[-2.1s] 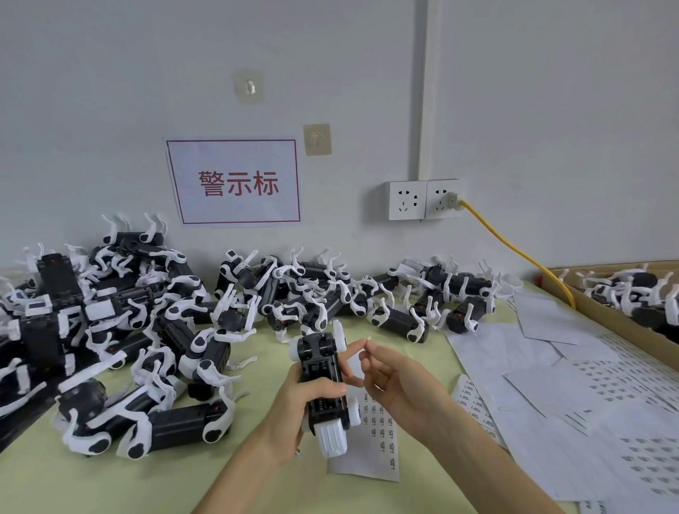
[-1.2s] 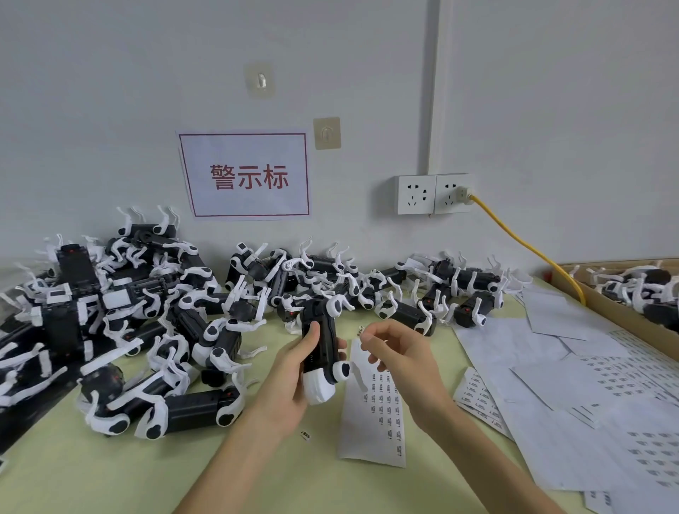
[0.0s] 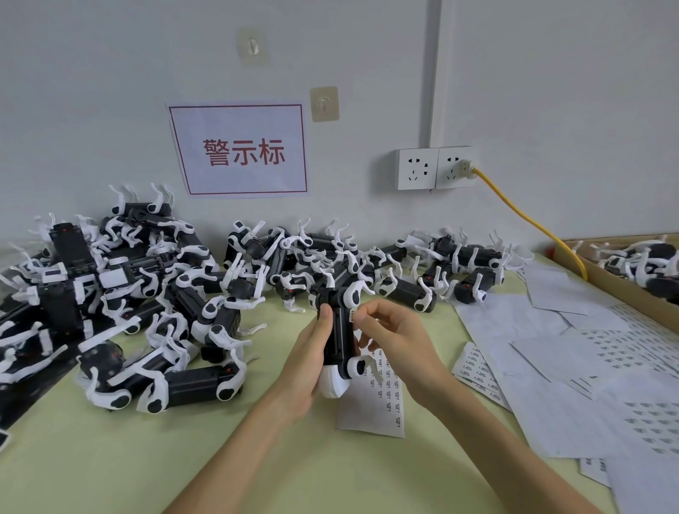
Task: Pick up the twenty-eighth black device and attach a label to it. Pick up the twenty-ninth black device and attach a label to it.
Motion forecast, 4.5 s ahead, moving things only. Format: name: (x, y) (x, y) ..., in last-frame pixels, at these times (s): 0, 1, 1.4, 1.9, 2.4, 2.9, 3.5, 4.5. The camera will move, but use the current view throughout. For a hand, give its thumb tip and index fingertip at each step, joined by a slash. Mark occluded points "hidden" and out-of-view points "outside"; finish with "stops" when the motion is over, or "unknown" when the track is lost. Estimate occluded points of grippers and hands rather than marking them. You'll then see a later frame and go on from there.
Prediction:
left hand: (327, 303)/(358, 312) (331, 307)/(356, 313) (333, 306)/(354, 311) (330, 308)/(356, 318) (336, 301)/(375, 320) (322, 301)/(366, 315) (325, 298)/(359, 329) (247, 336)/(248, 313)
right hand: (353, 316)/(352, 325) (355, 317)/(353, 328) (354, 317)/(353, 328) (348, 317)/(367, 337) (346, 318)/(364, 341) (344, 329)/(355, 338) (383, 305)/(385, 300) (487, 277)/(483, 260)

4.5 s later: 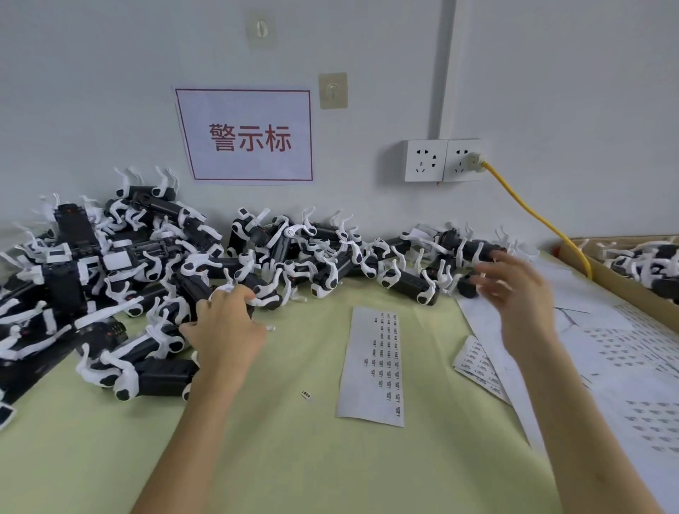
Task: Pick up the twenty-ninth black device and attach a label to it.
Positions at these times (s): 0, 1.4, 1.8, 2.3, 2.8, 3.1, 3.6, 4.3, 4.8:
black robot dog toy with white legs: (226, 316) (228, 321) (228, 321) (228, 321) (228, 321) (228, 321) (228, 321) (222, 321) (235, 238)
white sheet of small labels: (372, 365) (356, 368) (341, 374) (343, 367) (341, 390) stops
small warning label sticker: hidden hidden (362, 310) (369, 307) (356, 313) (356, 311) (365, 300) (374, 294) (371, 288)
left hand: (249, 322)/(251, 299) (349, 312)/(355, 312) (355, 321)/(362, 318) (354, 320)/(362, 315) (351, 308)/(363, 318) (354, 315)/(362, 310) (353, 312)/(365, 297) (239, 321)/(230, 308) (245, 250)/(224, 216)
right hand: (492, 271)/(489, 254) (360, 311)/(364, 299) (365, 312)/(363, 314) (375, 304)/(370, 308) (360, 314)/(373, 305) (370, 303)/(371, 306) (366, 299)/(364, 301) (374, 296)/(374, 300) (374, 297)/(370, 293)

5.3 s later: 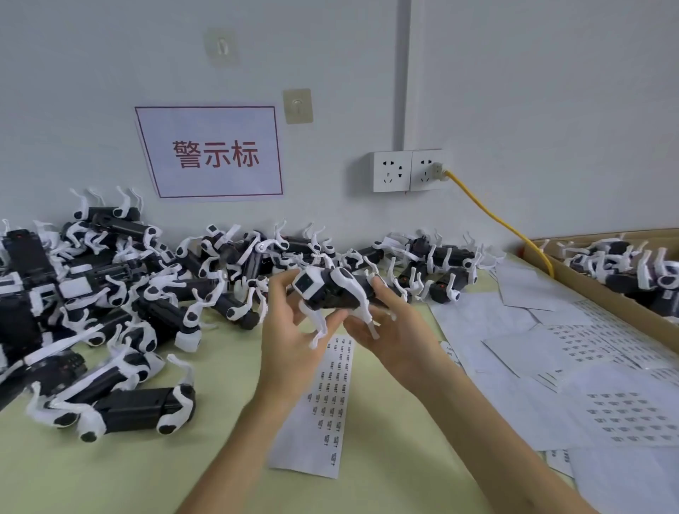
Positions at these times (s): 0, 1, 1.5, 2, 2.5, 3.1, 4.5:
black robot dog toy with white legs: (337, 290) (315, 325) (330, 329) (330, 330) (329, 332) (326, 332) (335, 345)
small warning label sticker: (345, 299) (356, 292) (343, 312) (340, 313) (339, 312) (338, 313) hidden
left hand: (346, 313)/(314, 275) (306, 308)/(317, 312) (327, 319)/(325, 312) (328, 322)/(324, 315) (328, 323)/(324, 317) (326, 318)/(322, 316) (329, 316)/(344, 317)
right hand: (365, 280)/(345, 292) (357, 299)/(356, 301) (344, 308)/(346, 317) (345, 308)/(347, 315) (344, 310)/(346, 316) (341, 308)/(342, 315) (334, 320)/(354, 330)

